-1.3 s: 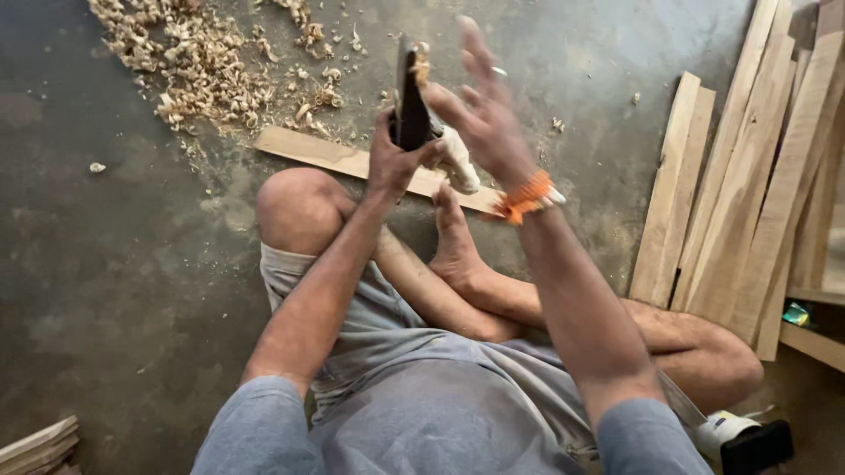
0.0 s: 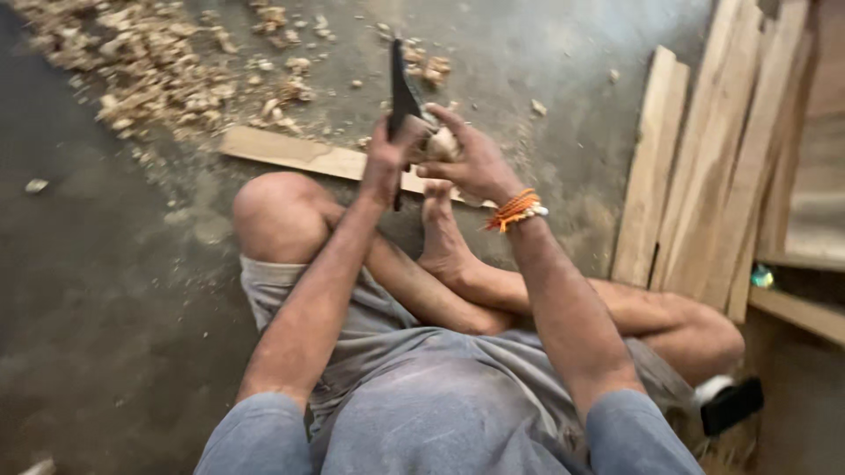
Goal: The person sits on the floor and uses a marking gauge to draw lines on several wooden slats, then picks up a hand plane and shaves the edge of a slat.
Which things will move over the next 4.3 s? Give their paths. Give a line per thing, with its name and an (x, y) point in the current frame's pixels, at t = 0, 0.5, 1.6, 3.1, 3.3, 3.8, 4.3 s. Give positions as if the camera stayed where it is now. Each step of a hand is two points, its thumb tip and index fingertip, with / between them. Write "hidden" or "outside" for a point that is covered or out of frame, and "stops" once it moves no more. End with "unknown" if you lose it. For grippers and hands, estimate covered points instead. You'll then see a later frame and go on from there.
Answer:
metal hand plane: (409, 121) (395, 131) (811, 358) hidden hidden hidden hidden
short pale wooden slat: (357, 164) (357, 164) (357, 164) (495, 144) (476, 151) (394, 82) (50, 3)
pile of wood shavings: (143, 59) (143, 59) (143, 59) (143, 59) (143, 59) (143, 59) outside
left hand: (413, 126)/(412, 117) (346, 94)/(383, 92) (273, 103)/(301, 103) (397, 182)/(389, 172) (390, 187)/(382, 175) (351, 152)/(345, 136) (74, 83)/(61, 84)
right hand: (424, 173)/(431, 111) (410, 186)/(425, 131) (786, 371)/outside (487, 191)/(473, 209) (485, 197)/(470, 216) stops

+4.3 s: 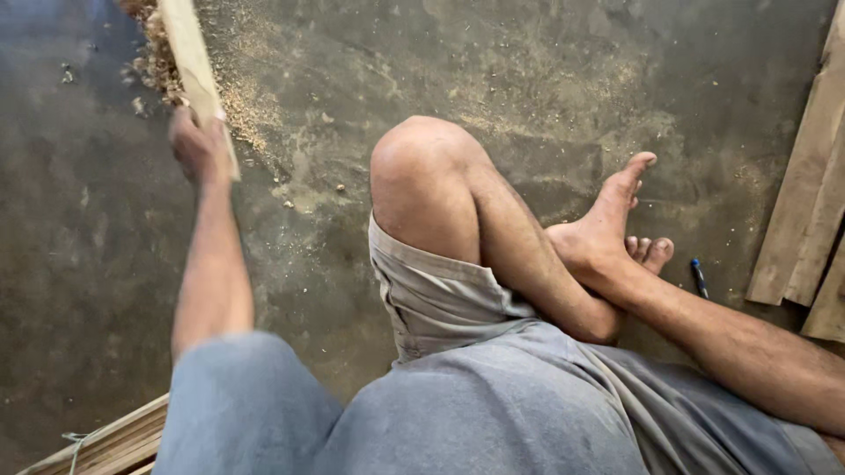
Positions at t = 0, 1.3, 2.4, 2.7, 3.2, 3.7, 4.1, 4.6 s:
short pale wooden slat: (191, 55) (453, 40) (594, 80) (580, 78) (259, 100) (495, 170) (494, 155) (508, 140)
pile of wood shavings: (160, 59) (245, 104) (245, 104) (245, 104) (219, 105) (286, 100) stops
left hand: (213, 119)/(207, 121) (396, 97)/(390, 88) (567, 95)/(564, 72) (548, 88)/(537, 72) (270, 197)/(257, 194) (381, 201)/(378, 185) (422, 140)/(429, 122) (429, 144)/(426, 112)
right hand: (623, 203)/(598, 220) (671, 222)/(626, 233) (679, 231)/(641, 236) (679, 222)/(639, 228) (698, 231)/(662, 242) (697, 237)/(644, 235) (571, 237)/(641, 200) (561, 250)/(644, 176)

